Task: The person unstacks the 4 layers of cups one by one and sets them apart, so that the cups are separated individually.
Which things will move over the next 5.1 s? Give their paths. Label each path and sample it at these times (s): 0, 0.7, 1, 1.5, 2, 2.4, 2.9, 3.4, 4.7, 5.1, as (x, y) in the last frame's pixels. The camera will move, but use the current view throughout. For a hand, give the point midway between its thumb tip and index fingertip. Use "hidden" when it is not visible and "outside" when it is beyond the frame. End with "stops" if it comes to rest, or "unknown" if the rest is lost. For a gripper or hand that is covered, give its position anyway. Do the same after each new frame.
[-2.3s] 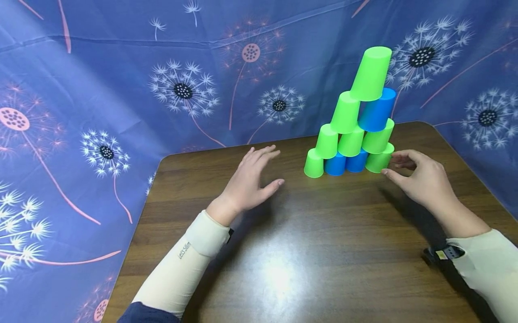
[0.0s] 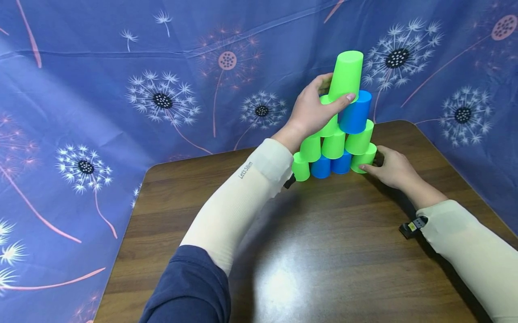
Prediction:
green plastic cup: (346, 76) (334, 65) (304, 72) (251, 114) (223, 149) (204, 167) (188, 179) (185, 183) stops
left hand: (349, 81) (338, 71) (310, 77) (258, 114) (230, 150) (211, 168) (194, 179) (191, 183) (211, 139) (254, 124)

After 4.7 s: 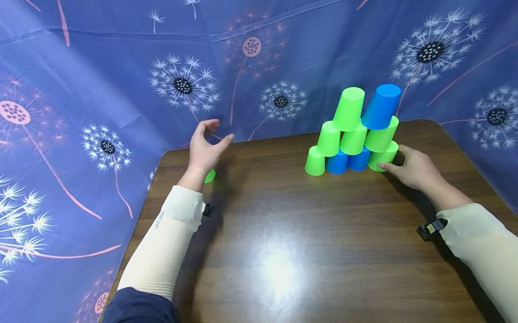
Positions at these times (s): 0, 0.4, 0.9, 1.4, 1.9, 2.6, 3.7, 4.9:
green plastic cup: (349, 109) (349, 109) (349, 109) (349, 109) (351, 108) (311, 108) (221, 157) (188, 187)
left hand: (229, 127) (274, 115) (326, 108) (353, 105) (357, 105) (315, 104) (224, 156) (188, 187)

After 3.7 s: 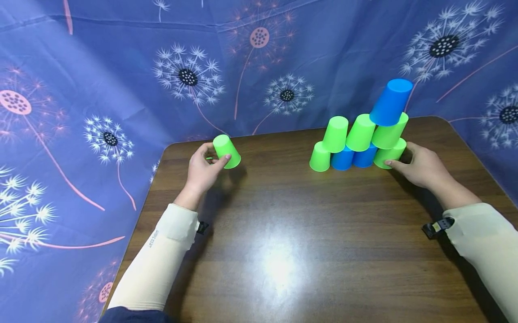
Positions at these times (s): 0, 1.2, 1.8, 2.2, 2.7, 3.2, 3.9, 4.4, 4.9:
green plastic cup: (227, 151) (192, 181) (197, 178) stops
blue plastic cup: (392, 102) (392, 102) (392, 102) (392, 102) (392, 102) (392, 102) (394, 99) (382, 96) (325, 101)
left hand: (229, 151) (191, 181) (185, 155) (242, 124) (338, 108) (381, 101) (400, 98) (384, 94) (325, 98)

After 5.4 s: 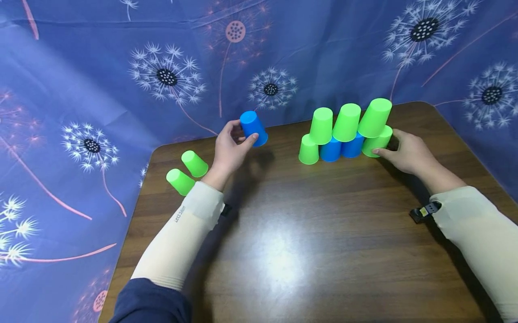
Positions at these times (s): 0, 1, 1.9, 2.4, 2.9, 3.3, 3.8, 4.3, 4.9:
blue plastic cup: (253, 128) (217, 160) (215, 164) stops
green plastic cup: (321, 126) (321, 126) (321, 126) (321, 126) (321, 126) (321, 126) (321, 126) (325, 124) (308, 124)
left hand: (255, 127) (219, 158) (218, 163) (216, 148) (250, 127) (286, 122) (318, 120) (326, 121) (310, 121)

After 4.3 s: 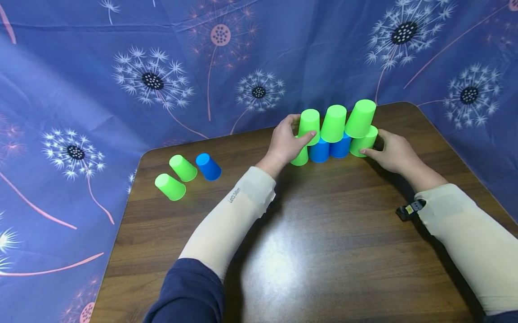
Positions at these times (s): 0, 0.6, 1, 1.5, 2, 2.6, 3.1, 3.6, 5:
green plastic cup: (309, 126) (294, 125) (268, 136) (236, 157) (214, 174) (201, 183) (197, 186) stops
left hand: (313, 123) (297, 123) (271, 134) (239, 156) (217, 172) (203, 182) (199, 184) (194, 179) (304, 126)

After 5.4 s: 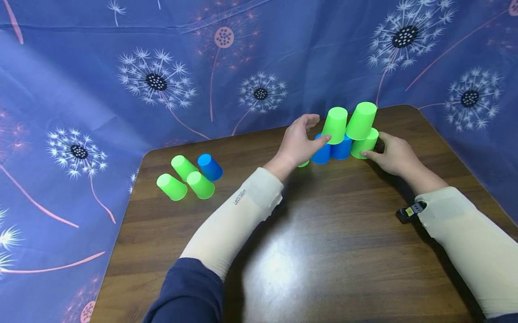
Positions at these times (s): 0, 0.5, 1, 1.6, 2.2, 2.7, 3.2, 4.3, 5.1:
green plastic cup: (335, 125) (335, 125) (334, 124) (310, 126) (267, 151) (231, 177) (204, 198) (173, 209) (175, 212)
left hand: (330, 125) (338, 120) (340, 119) (314, 124) (271, 151) (235, 179) (206, 198) (172, 210) (165, 184)

